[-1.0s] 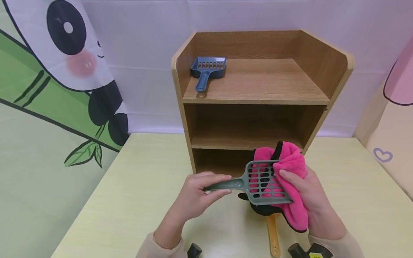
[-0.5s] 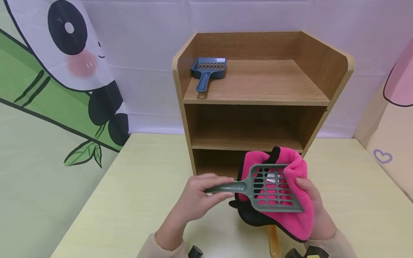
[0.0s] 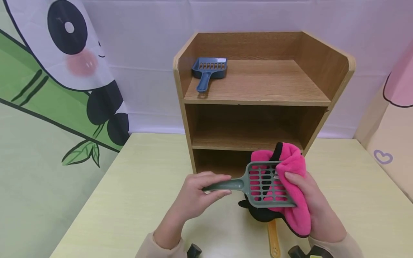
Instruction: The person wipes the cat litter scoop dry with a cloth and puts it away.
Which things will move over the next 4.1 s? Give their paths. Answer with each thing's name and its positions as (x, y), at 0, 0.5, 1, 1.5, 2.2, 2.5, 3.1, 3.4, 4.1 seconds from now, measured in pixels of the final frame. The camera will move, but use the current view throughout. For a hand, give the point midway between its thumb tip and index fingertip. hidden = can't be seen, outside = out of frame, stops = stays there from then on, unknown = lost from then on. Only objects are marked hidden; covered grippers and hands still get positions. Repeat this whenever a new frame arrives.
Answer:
green litter scoop: (261, 185) (264, 189) (256, 183) (260, 186) (248, 164) (254, 133) (249, 90) (249, 94) (247, 83)
pink cloth with black trim: (288, 191) (288, 191) (289, 183) (290, 188) (303, 177) (304, 179) (295, 185) (293, 190) (292, 191)
left hand: (225, 187) (226, 188) (223, 186) (224, 187) (210, 174) (215, 148) (230, 106) (233, 127) (237, 108)

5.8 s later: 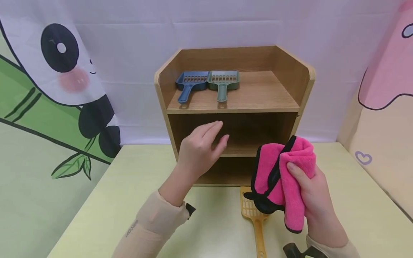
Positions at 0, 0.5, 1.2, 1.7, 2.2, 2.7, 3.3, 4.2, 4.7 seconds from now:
yellow litter scoop: (256, 213) (256, 213) (256, 213) (249, 207) (239, 206) (235, 202) (234, 201) (211, 189) (214, 197)
pink cloth with black trim: (282, 179) (290, 173) (295, 178) (299, 186) (299, 193) (294, 195) (295, 198) (294, 195) (278, 203)
left hand: (219, 130) (231, 187) (244, 222) (251, 221) (227, 212) (219, 202) (224, 201) (212, 194) (222, 203)
right hand: (282, 159) (282, 156) (286, 162) (291, 169) (291, 176) (285, 178) (287, 181) (286, 176) (264, 186)

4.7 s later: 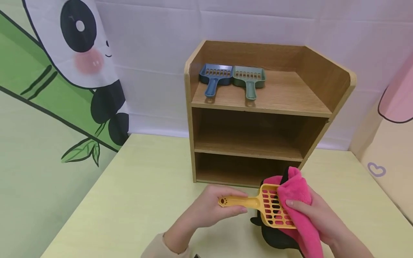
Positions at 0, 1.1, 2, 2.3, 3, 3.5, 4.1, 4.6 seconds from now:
yellow litter scoop: (270, 205) (266, 218) (270, 218) (268, 218) (260, 204) (265, 220) (260, 204) (262, 220)
pink cloth with black trim: (294, 208) (277, 203) (285, 203) (277, 201) (291, 200) (274, 202) (289, 198) (271, 204)
left hand: (241, 204) (240, 212) (241, 211) (242, 210) (233, 201) (239, 208) (232, 199) (239, 208)
right hand: (280, 189) (256, 199) (267, 199) (258, 199) (268, 194) (255, 200) (269, 191) (253, 201)

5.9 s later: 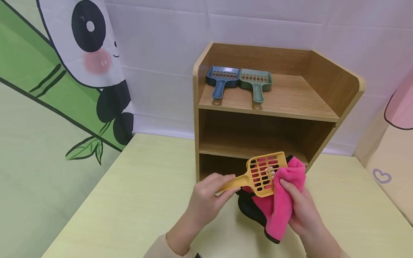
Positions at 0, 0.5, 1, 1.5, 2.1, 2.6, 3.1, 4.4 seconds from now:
yellow litter scoop: (260, 176) (268, 170) (271, 173) (272, 175) (272, 176) (274, 173) (274, 175) (269, 175)
pink cloth with black trim: (281, 196) (272, 190) (278, 190) (286, 190) (291, 192) (288, 191) (284, 191) (281, 191)
left hand: (232, 185) (243, 192) (245, 194) (243, 192) (241, 192) (245, 193) (246, 195) (244, 192)
right hand: (273, 172) (265, 172) (281, 168) (295, 168) (302, 167) unknown

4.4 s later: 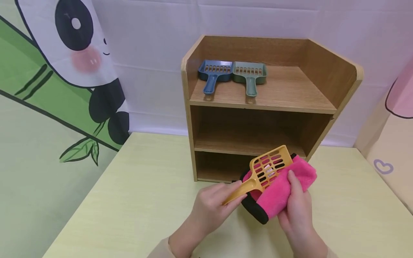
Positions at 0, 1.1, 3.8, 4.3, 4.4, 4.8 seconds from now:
yellow litter scoop: (265, 172) (269, 185) (264, 188) stops
pink cloth with black trim: (278, 188) (301, 191) (294, 195) stops
left hand: (239, 191) (228, 191) stops
right hand: (283, 164) (305, 162) (279, 172) unknown

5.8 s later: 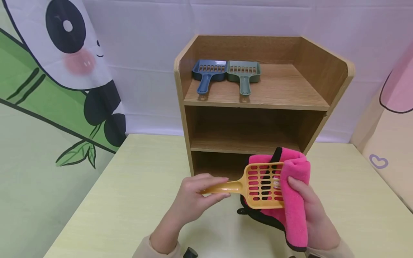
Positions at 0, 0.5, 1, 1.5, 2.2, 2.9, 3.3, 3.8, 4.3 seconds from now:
yellow litter scoop: (259, 186) (253, 179) (247, 184) (251, 183) (248, 185) (252, 182) (251, 184) (250, 170) (259, 170)
pink cloth with black trim: (289, 193) (301, 175) (261, 183) (267, 178) (264, 179) (279, 174) (268, 176) (286, 183) (276, 185)
left hand: (223, 190) (221, 186) (226, 189) (227, 189) (228, 190) (227, 188) (228, 190) (222, 182) (235, 188)
right hand: (275, 168) (295, 158) (245, 185) (255, 179) (245, 181) (262, 176) (250, 182) (289, 167) (282, 168)

